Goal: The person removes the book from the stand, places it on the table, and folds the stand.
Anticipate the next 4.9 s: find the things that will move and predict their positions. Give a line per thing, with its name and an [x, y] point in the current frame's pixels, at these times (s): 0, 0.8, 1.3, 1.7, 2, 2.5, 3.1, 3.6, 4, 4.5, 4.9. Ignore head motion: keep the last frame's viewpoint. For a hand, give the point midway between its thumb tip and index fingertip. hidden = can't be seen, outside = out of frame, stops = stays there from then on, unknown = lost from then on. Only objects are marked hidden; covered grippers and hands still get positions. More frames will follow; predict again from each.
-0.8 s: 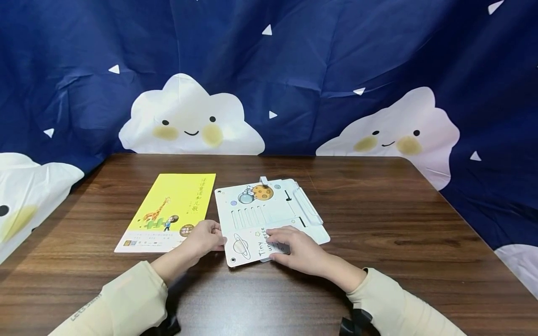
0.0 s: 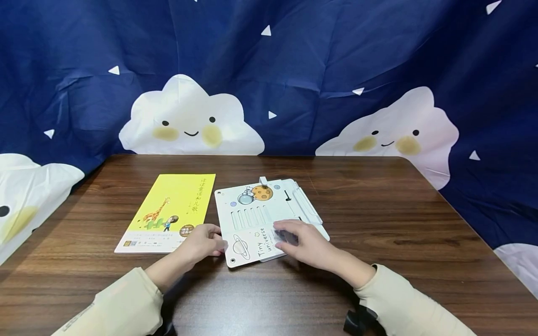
white folding book stand with space drawings: [266, 220] [266, 220] [265, 220] [266, 217] [267, 215] [268, 212] stops
left hand: [232, 239] [243, 249] [239, 246] [239, 241] [237, 235] [236, 231] stops
right hand: [281, 235] [312, 223] [314, 226] [314, 227] [313, 228] [312, 228] [312, 227] [308, 228] [305, 229] [302, 231] [290, 230]

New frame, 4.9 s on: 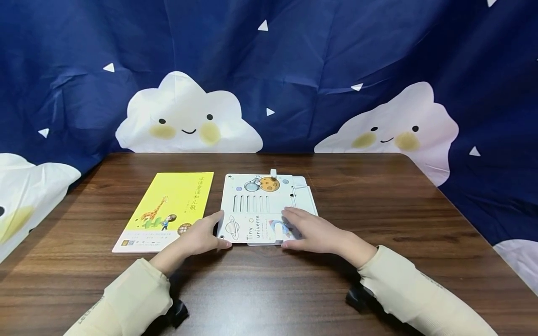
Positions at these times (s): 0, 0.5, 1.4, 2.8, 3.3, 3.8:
right hand: [288, 228] [283, 229] [283, 229] [276, 175] stops

